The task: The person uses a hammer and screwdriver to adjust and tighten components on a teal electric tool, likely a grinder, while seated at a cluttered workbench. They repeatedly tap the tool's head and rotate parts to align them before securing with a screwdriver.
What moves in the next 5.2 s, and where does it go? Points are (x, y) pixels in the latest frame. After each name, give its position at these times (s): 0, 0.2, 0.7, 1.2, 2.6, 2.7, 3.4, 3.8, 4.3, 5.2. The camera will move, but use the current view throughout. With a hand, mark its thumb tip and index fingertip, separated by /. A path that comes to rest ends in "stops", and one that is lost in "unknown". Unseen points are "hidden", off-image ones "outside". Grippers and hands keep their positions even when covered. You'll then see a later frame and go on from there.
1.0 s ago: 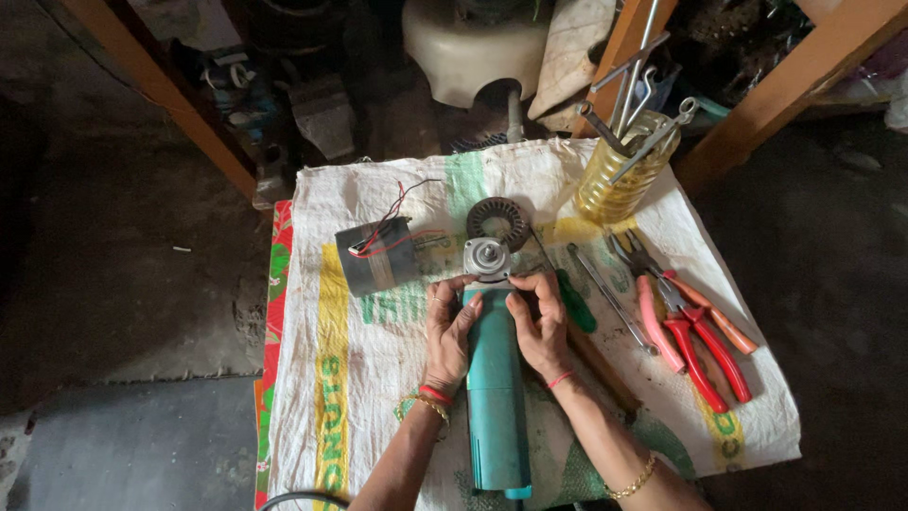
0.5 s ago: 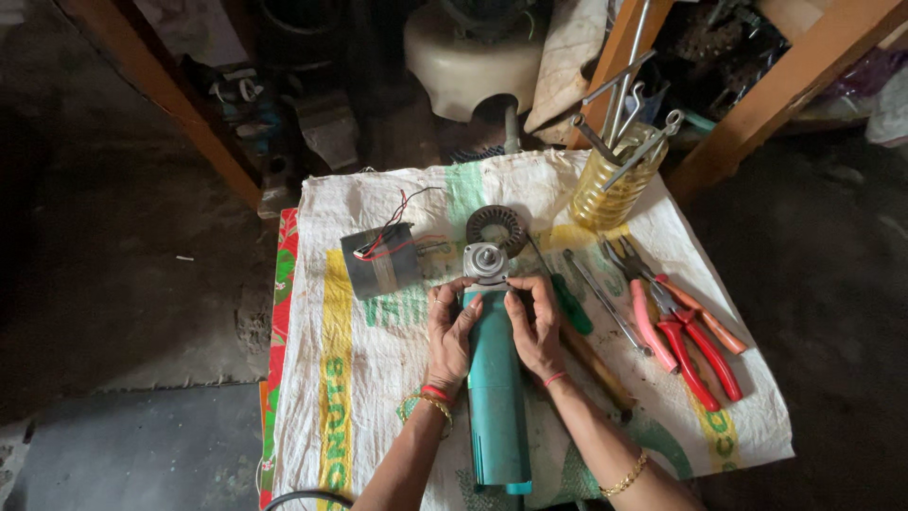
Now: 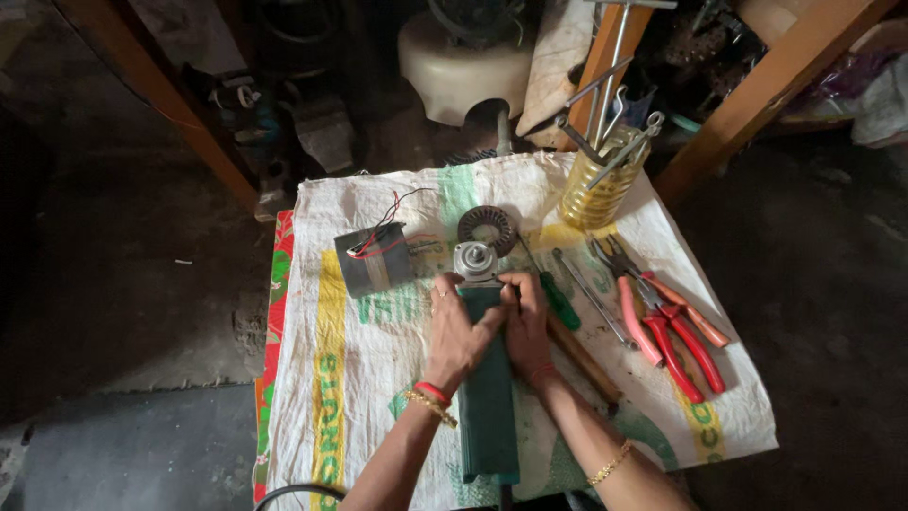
teal angle grinder: (485, 363) (488, 367) (492, 366) (493, 368) (460, 368) (437, 372) (386, 323) (384, 320) (392, 318) (386, 323)
left hand: (498, 305)/(455, 279) (519, 302)/(460, 279) (516, 304)/(459, 275) (526, 296)/(460, 254) (504, 336)/(469, 276) (478, 352)/(458, 274) (414, 341)/(443, 282) (410, 328)/(442, 286) (388, 287)/(339, 205) (390, 370)/(343, 315)
right hand: (507, 288)/(505, 283) (527, 285)/(515, 279) (529, 289)/(531, 275) (529, 285)/(531, 275) (521, 283)/(528, 273) (523, 284)/(528, 273) (517, 284)/(522, 274) (507, 288)/(514, 273) (493, 296)/(502, 270) (459, 326)/(459, 283)

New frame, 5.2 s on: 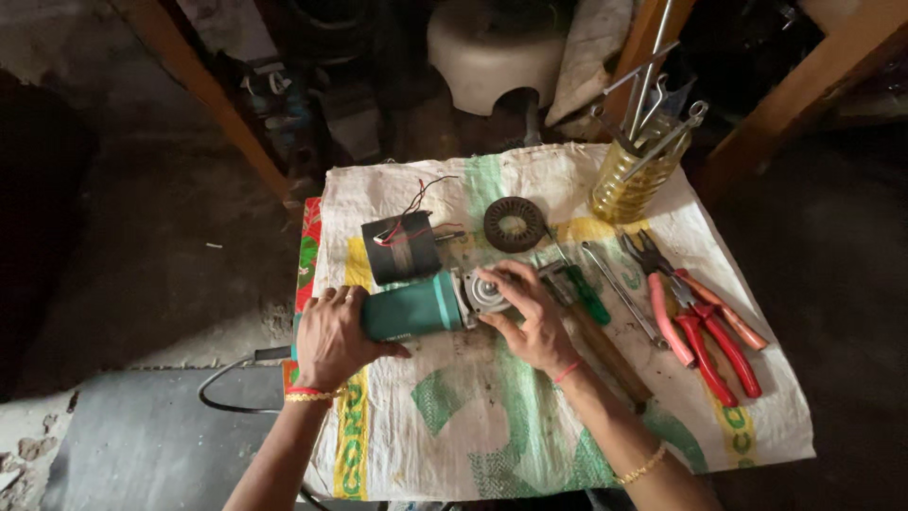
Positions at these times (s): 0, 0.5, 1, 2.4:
left hand: (409, 357)/(364, 300) (406, 355)/(365, 297) (405, 350)/(367, 299) (425, 324)/(364, 288)
right hand: (479, 315)/(481, 271) (473, 305)/(488, 269) (474, 310)/(499, 268) (506, 281)/(513, 257)

